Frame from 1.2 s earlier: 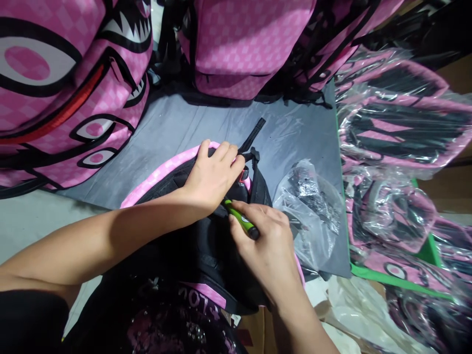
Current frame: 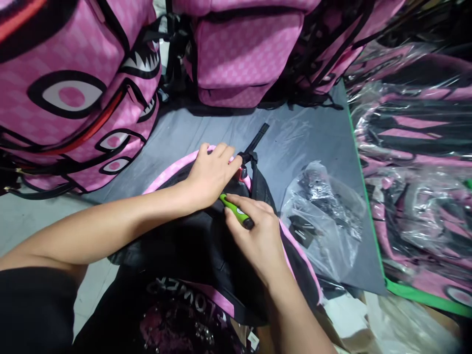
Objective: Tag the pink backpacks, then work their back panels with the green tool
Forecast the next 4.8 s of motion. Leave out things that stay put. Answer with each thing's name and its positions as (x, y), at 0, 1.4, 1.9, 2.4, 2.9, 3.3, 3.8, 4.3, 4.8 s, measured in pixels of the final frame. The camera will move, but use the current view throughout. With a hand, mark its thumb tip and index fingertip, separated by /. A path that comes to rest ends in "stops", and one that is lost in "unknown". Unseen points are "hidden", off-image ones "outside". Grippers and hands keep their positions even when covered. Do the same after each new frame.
pink shark-print backpack: (210, 241) (221, 250) (218, 245) (217, 242) (212, 241) (208, 238) (209, 235) (205, 237) (193, 235)
green pen-shaped tool: (235, 209) (218, 212) (222, 210) (217, 204) (215, 200) (218, 202) (215, 199) (215, 201) (251, 210)
left hand: (224, 175)/(237, 162) (194, 180)/(229, 150) (190, 178)/(224, 150) (190, 175)/(222, 148) (194, 174)/(221, 148) stops
right hand: (234, 211)/(227, 200) (212, 213)/(207, 198) (214, 210)/(208, 197) (207, 200)/(204, 192) (207, 195)/(207, 192) (210, 197)/(209, 192) (208, 200)/(205, 188) (209, 199)/(206, 189) (251, 207)/(243, 198)

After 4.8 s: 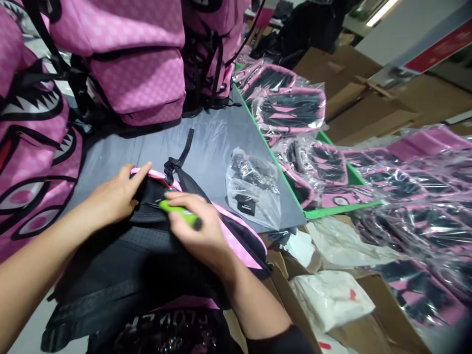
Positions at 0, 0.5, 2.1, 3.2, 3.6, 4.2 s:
pink shark-print backpack: (151, 256) (164, 253) hidden (170, 270) (173, 261) (246, 136)
green pen-shaped tool: (179, 212) (250, 202) hidden (266, 231) (287, 335) (251, 196)
right hand: (178, 210)/(171, 205) (249, 208)/(248, 204) unknown

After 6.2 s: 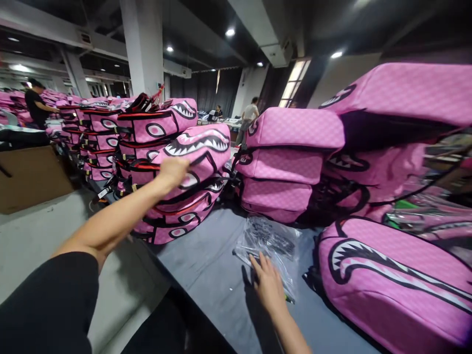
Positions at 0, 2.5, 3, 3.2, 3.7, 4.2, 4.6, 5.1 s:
pink shark-print backpack: (190, 157) (233, 281) (229, 291) (234, 291) (214, 295) (220, 303) (221, 295) (219, 285)
green pen-shaped tool: (285, 297) hidden hidden hidden (271, 332) (285, 341) (309, 325) (302, 310)
clear plastic bag of black tags: (268, 254) (282, 238) stops
left hand: (190, 168)/(185, 166) (271, 264)/(263, 259) (277, 291)/(270, 282) (275, 285)/(270, 275) (272, 282)/(268, 274) (271, 256)/(269, 244) (259, 287)/(263, 273) (260, 284)/(259, 280)

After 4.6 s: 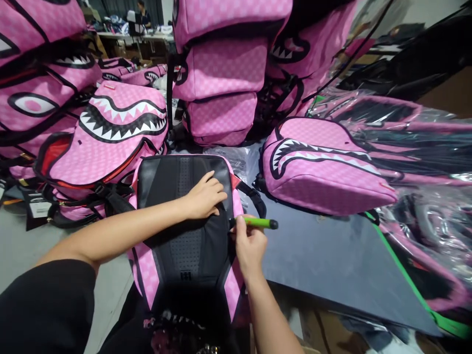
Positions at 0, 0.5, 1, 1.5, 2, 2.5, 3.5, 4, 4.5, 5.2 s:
pink shark-print backpack: (187, 236) (183, 229) (180, 225) (183, 221) (184, 219) (182, 219) (156, 300) (178, 311) (195, 298) (192, 276)
green pen-shaped tool: (257, 222) (251, 214) (249, 215) (252, 214) (251, 211) (252, 214) outside (210, 301) (229, 308) (238, 263)
left hand: (218, 212)/(219, 200) (218, 210)/(216, 207) (217, 209)/(215, 207) (217, 209)/(214, 208) (218, 208)/(215, 208) (218, 207)/(214, 206) (218, 304)/(197, 272) (194, 241)/(203, 227) (210, 243)/(236, 199) (214, 233)/(235, 201)
right hand: (237, 214)/(236, 216) (233, 209)/(233, 213) (231, 208)/(229, 213) (233, 207)/(228, 214) (232, 206)/(229, 212) (233, 206)/(230, 211) (259, 311)/(278, 322) (209, 268)/(203, 264) (215, 280)/(215, 268) (221, 254)/(220, 248)

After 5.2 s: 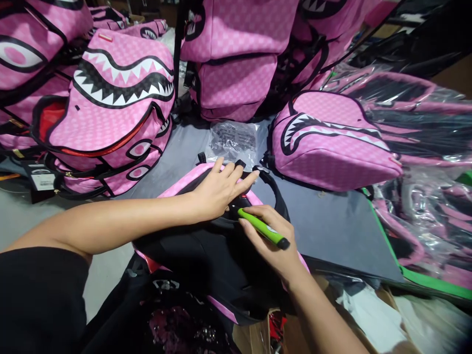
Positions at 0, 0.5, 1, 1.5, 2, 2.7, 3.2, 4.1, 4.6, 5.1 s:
green pen-shaped tool: (262, 227) (256, 227) (241, 217) (242, 218) (241, 216) (242, 219) (242, 219) (242, 218) (242, 217) (238, 216)
left hand: (232, 203)/(257, 171) (231, 194)/(249, 171) (222, 195)/(242, 165) (222, 191)/(240, 167) (223, 188)/(239, 167) (223, 186)/(238, 166) (223, 186)/(237, 166) (223, 186)/(238, 166) (223, 188)/(237, 166) (221, 192)/(238, 166)
right hand: (244, 220)/(243, 215) (239, 225)/(235, 215) (234, 220)/(229, 210) (236, 217)/(226, 210) (228, 211)/(227, 207) (231, 208)/(230, 209) stops

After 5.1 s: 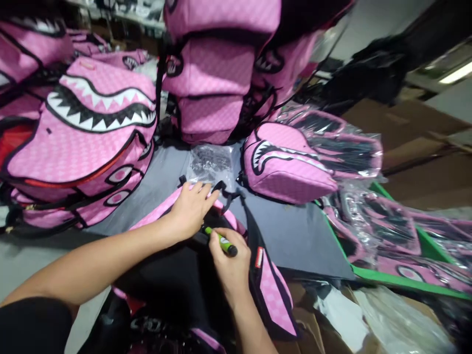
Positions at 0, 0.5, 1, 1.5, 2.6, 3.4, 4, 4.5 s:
pink shark-print backpack: (195, 275) (217, 263) (207, 284) (206, 293) (207, 280) (207, 264) (205, 261) (210, 259)
green pen-shaped tool: (222, 242) (219, 246) (210, 269) (213, 271) (199, 245) (198, 231) (197, 230) (202, 231)
left hand: (205, 218)/(219, 193) (201, 218)/(219, 194) (170, 227)/(210, 192) (172, 235)/(213, 193) (175, 217)/(199, 183) (178, 210)/(199, 180) stops
right hand: (216, 236)/(213, 236) (221, 242)/(217, 244) (206, 261)/(208, 266) (208, 264)/(207, 269) (190, 242)/(189, 232) (189, 230)/(187, 221) (190, 229)/(187, 219) (196, 230)/(190, 220)

